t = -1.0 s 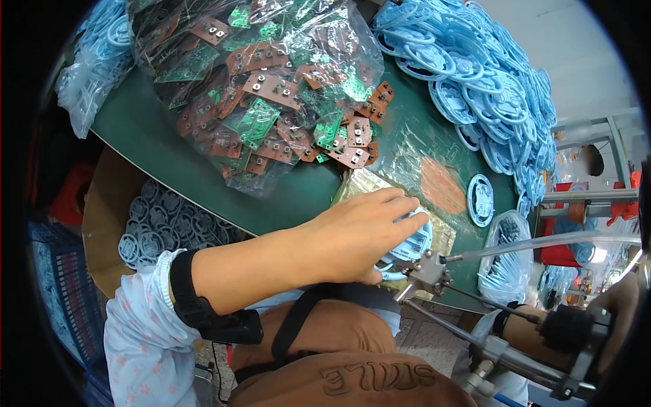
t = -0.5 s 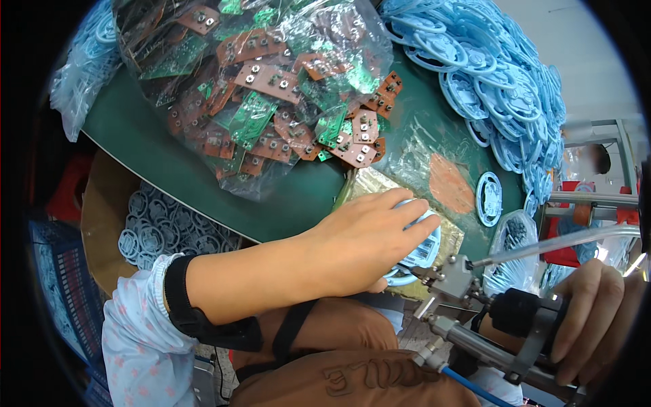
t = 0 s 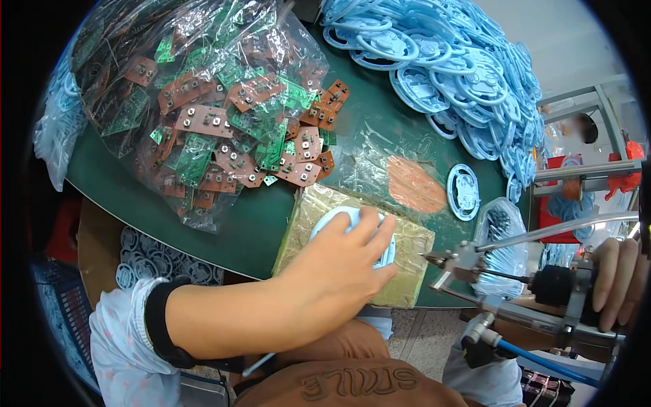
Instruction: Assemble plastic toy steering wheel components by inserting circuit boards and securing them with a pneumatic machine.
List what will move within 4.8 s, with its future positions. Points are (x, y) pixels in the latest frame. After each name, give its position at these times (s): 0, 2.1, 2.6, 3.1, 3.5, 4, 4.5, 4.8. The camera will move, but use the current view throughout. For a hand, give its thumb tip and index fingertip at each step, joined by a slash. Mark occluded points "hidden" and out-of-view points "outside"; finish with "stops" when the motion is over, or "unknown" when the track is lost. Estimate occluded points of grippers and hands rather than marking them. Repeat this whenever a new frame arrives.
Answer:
pneumatic screwdriver: hidden hidden hidden (558, 238) (584, 147) (524, 77) stops
assembled blue toy steering wheel: (353, 244) (361, 258) (371, 263) hidden hidden hidden hidden hidden
brown circuit board: (299, 171) (299, 171) (299, 171) (299, 171) (287, 165) (315, 235) (323, 256) (340, 251)
left hand: (348, 283)/(392, 259) (343, 283)/(370, 212) (336, 306)/(313, 274) (177, 232)/(190, 180) (251, 181)/(267, 155) (299, 266)/(308, 233) (307, 264)/(315, 253) (313, 244)/(329, 236)

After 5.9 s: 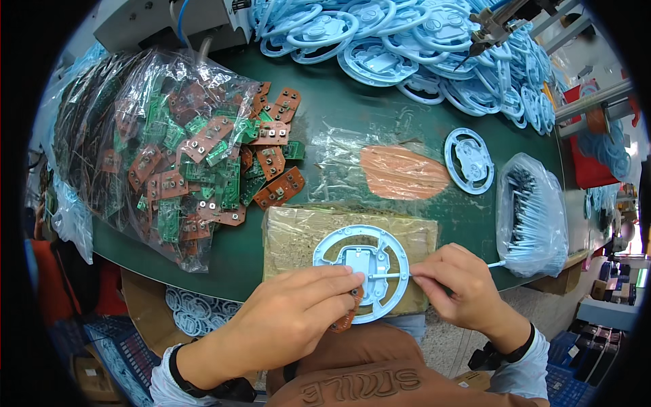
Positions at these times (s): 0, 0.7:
brown circuit board: (348, 308) (361, 271)
left hand: (336, 315)/(352, 303) (352, 302)/(368, 278)

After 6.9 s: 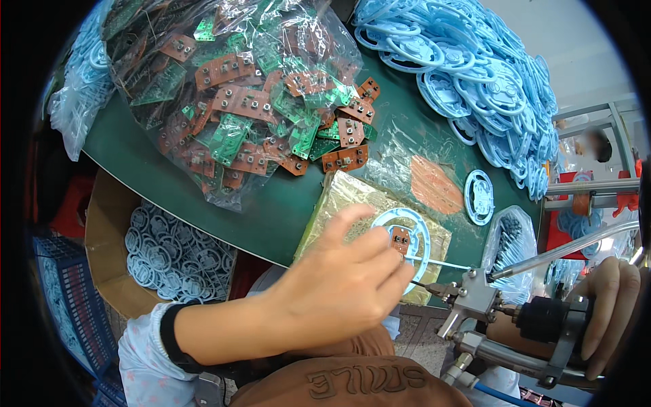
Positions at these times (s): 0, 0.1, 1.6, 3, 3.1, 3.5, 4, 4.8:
pneumatic screwdriver: (539, 328) (526, 328) (598, 206) (613, 193) (613, 193) (613, 193) (613, 193) (614, 223)
blue steering wheel back shell: (395, 251) (394, 253) (394, 253) (422, 276) (421, 277) (425, 279) (410, 251) (393, 247)
blue steering wheel front cover: hidden hidden (491, 99) (410, 273) (411, 274) (414, 275) (408, 260) hidden
thin blue plastic rod: (439, 263) (439, 263) (439, 263) (461, 247) (462, 246) (465, 248) (518, 235) hidden
left hand: (384, 287)/(401, 273) (357, 254)/(378, 229) (453, 116)/(464, 102) (397, 276)/(411, 258) (397, 276)/(411, 261) (406, 287)/(412, 270) (381, 284)/(393, 223) (353, 278)/(419, 229)

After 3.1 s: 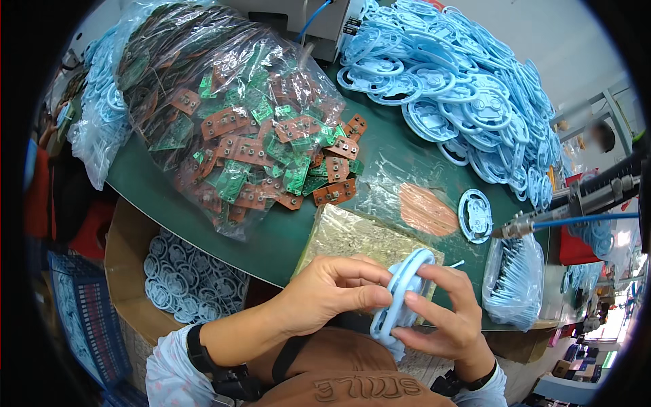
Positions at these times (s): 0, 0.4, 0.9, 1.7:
pneumatic screwdriver: (595, 198) (595, 198) (595, 198) (605, 219)
blue steering wheel back shell: (406, 296) (408, 298) (395, 272) (385, 270)
blue steering wheel front cover: (397, 293) (399, 294) (394, 280) hidden
thin blue plastic rod: (453, 266) (456, 267) (510, 249) hidden
left hand: (380, 295)/(396, 282) (387, 304)/(396, 289) (369, 303)/(379, 248) (350, 299)/(409, 252)
right hand: (395, 328)/(399, 297) (395, 326)/(397, 299) (399, 297)/(419, 271) (639, 203)/(620, 130)

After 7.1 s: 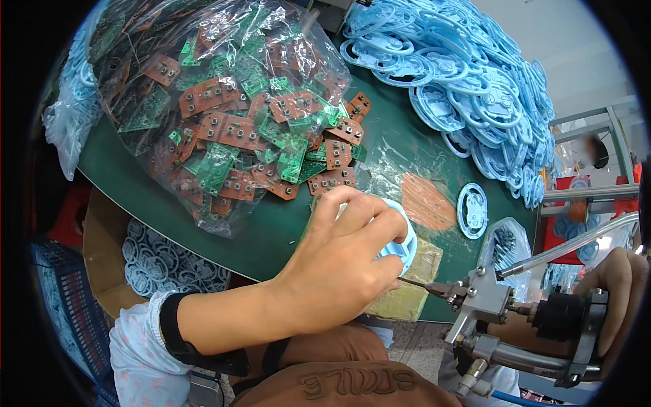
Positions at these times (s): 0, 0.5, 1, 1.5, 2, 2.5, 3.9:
pneumatic screwdriver: hidden hidden (550, 321) (525, 304) (500, 302) (535, 290) hidden
blue steering wheel back shell: (378, 239) (377, 238) (364, 245) (342, 263) (341, 262) (359, 276) (371, 273)
thin blue plastic rod: hidden hidden hidden (293, 362) (290, 365) hidden (346, 334)
left hand: (388, 287)/(383, 273) (391, 296)/(398, 278) (343, 286)/(409, 254) (348, 301)/(382, 283) (354, 300)/(379, 280) (354, 314)/(396, 264) (357, 299)/(379, 220)

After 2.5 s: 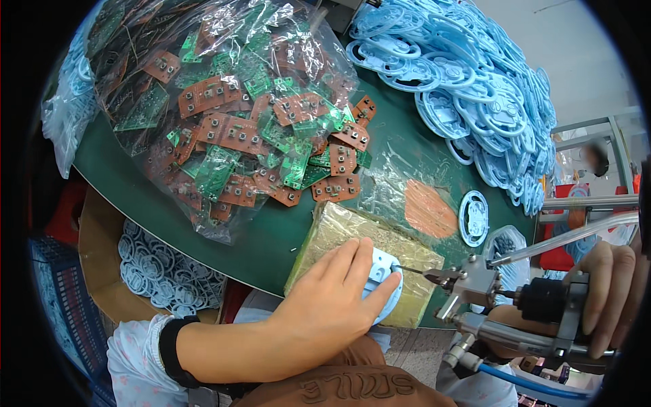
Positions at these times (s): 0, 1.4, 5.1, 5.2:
pneumatic screwdriver: (539, 307) hidden (553, 284) (532, 282)
blue steering wheel back shell: (361, 285) (375, 283) stops
left hand: (355, 322)/(400, 273) (359, 308)/(385, 230) (360, 296)/(384, 271) (371, 317)/(390, 292)

